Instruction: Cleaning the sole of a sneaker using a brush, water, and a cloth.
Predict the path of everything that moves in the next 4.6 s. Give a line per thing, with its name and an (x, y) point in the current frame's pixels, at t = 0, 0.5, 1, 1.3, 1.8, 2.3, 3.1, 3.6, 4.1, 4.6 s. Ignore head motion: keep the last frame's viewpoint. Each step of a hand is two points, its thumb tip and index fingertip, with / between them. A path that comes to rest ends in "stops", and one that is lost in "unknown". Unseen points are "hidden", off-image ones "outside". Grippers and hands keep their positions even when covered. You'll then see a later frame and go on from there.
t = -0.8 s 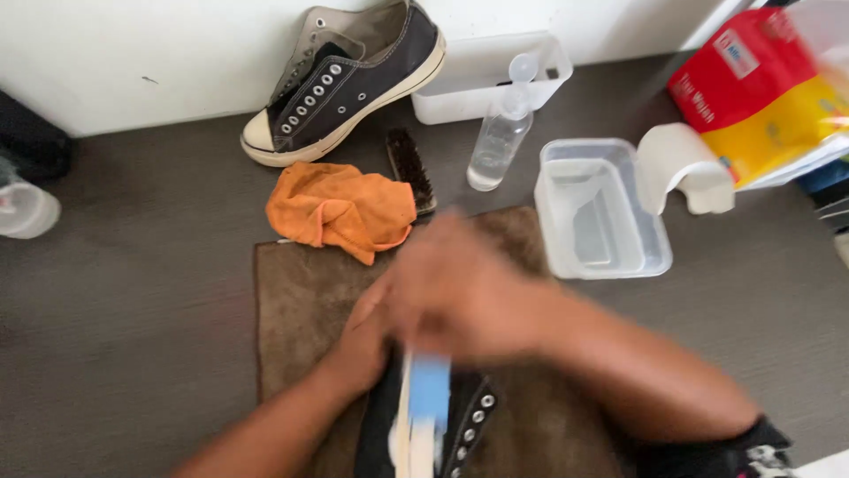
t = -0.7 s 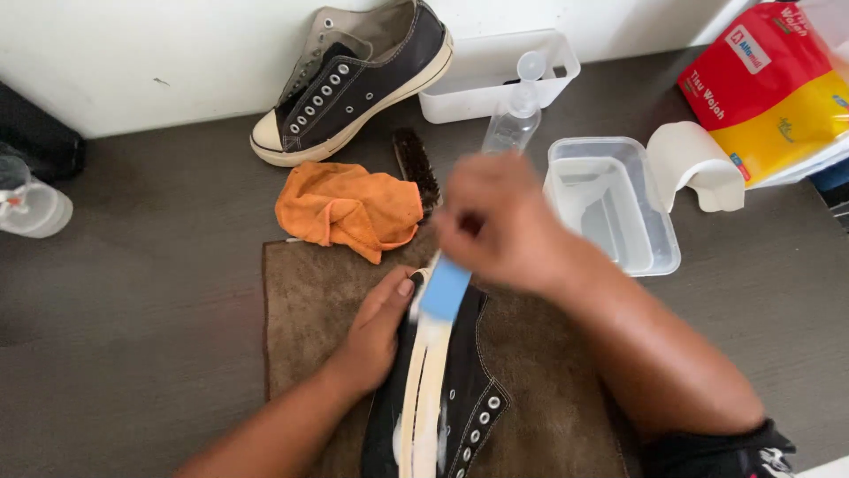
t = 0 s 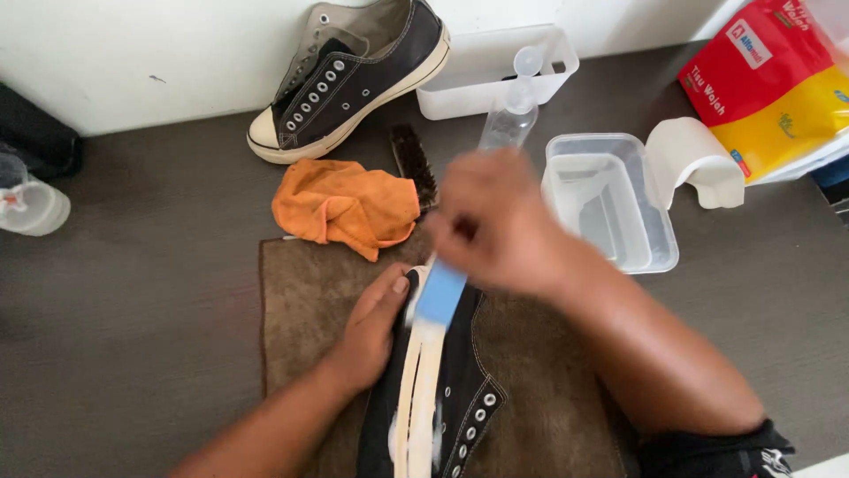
blue scrubbing brush: (442, 288) (416, 374) (429, 364) (419, 422) (435, 299) (405, 374) (408, 430) (428, 296) (408, 384) (427, 340)
black canvas sneaker with soapy white sole: (423, 392) (409, 416) (420, 410) (396, 426) (419, 387) (404, 405) (393, 421) (415, 392) (404, 403) (415, 390)
left hand: (403, 277)/(425, 292) (405, 272)/(426, 268) (405, 283)/(422, 282) (411, 289)/(424, 278) (400, 276)/(422, 291) (395, 276)/(414, 286) (397, 276)/(410, 290) (397, 277)/(416, 294) (396, 275)/(418, 289) (393, 272)/(419, 281)
right hand: (410, 236)/(436, 263) (389, 292)/(404, 312) (398, 306)/(414, 323) (380, 346)/(403, 352) (419, 237)/(444, 266) (387, 296)/(412, 311) (372, 356)/(397, 363) (409, 235)/(436, 263) (393, 286)/(421, 312) (420, 286)/(441, 302)

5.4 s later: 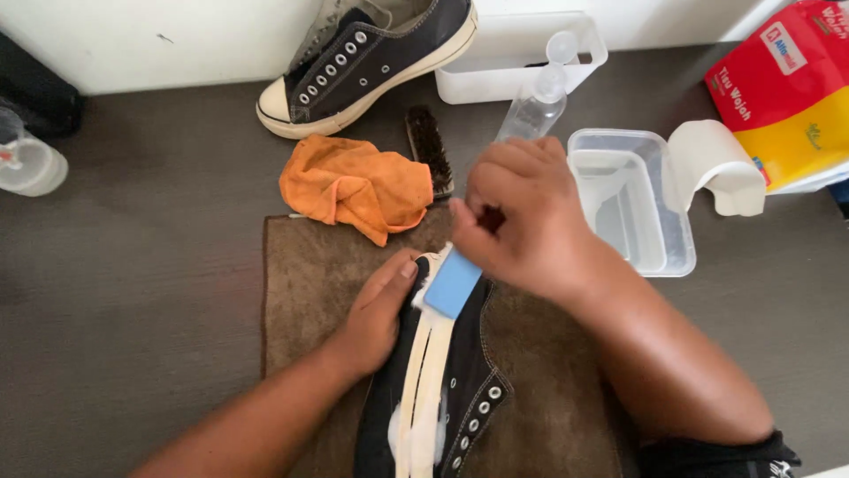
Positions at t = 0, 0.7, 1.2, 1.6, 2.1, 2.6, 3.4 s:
blue scrubbing brush: (455, 279) (453, 280) (433, 387) (428, 431) (441, 334) (433, 338) (411, 415)
black canvas sneaker with soapy white sole: (426, 382) (425, 383) (412, 397) (401, 413) (422, 385) (418, 383) (394, 412)
right hand: (444, 215)/(469, 244) (444, 210)/(473, 244) (406, 293)/(432, 313) (408, 324)/(415, 342) (418, 267)/(437, 284) (432, 257)/(451, 283) (399, 310)/(424, 325)

